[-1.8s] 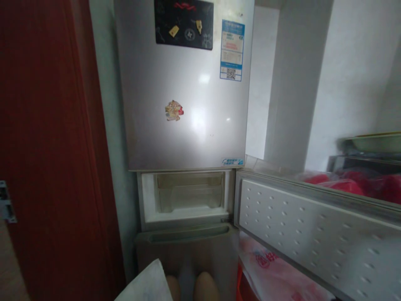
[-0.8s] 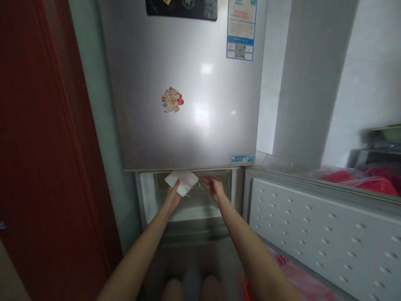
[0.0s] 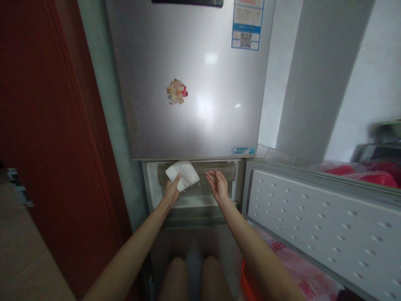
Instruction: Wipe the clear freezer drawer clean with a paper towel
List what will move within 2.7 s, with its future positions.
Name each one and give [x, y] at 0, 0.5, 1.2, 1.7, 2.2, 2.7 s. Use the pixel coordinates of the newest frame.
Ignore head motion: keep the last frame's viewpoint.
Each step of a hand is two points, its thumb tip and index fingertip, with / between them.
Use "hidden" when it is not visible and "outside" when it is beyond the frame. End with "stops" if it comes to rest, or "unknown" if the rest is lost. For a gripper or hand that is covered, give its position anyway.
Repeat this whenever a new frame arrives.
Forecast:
white paper towel: [183, 175] [180, 181] [179, 191] [178, 199] [173, 219] [168, 233]
clear plastic freezer drawer: [197, 181] [198, 183] [200, 184] [199, 189] [199, 196] [196, 204]
left hand: [180, 175]/[180, 171] [176, 182]/[177, 177] [174, 192]/[173, 185] [173, 200]/[171, 192] [167, 218]/[161, 208] [162, 231]/[156, 220]
right hand: [215, 171]/[215, 172] [217, 180]/[217, 178] [222, 186]/[220, 186] [224, 193]/[222, 193] [228, 210]/[226, 211] [226, 223]/[223, 223]

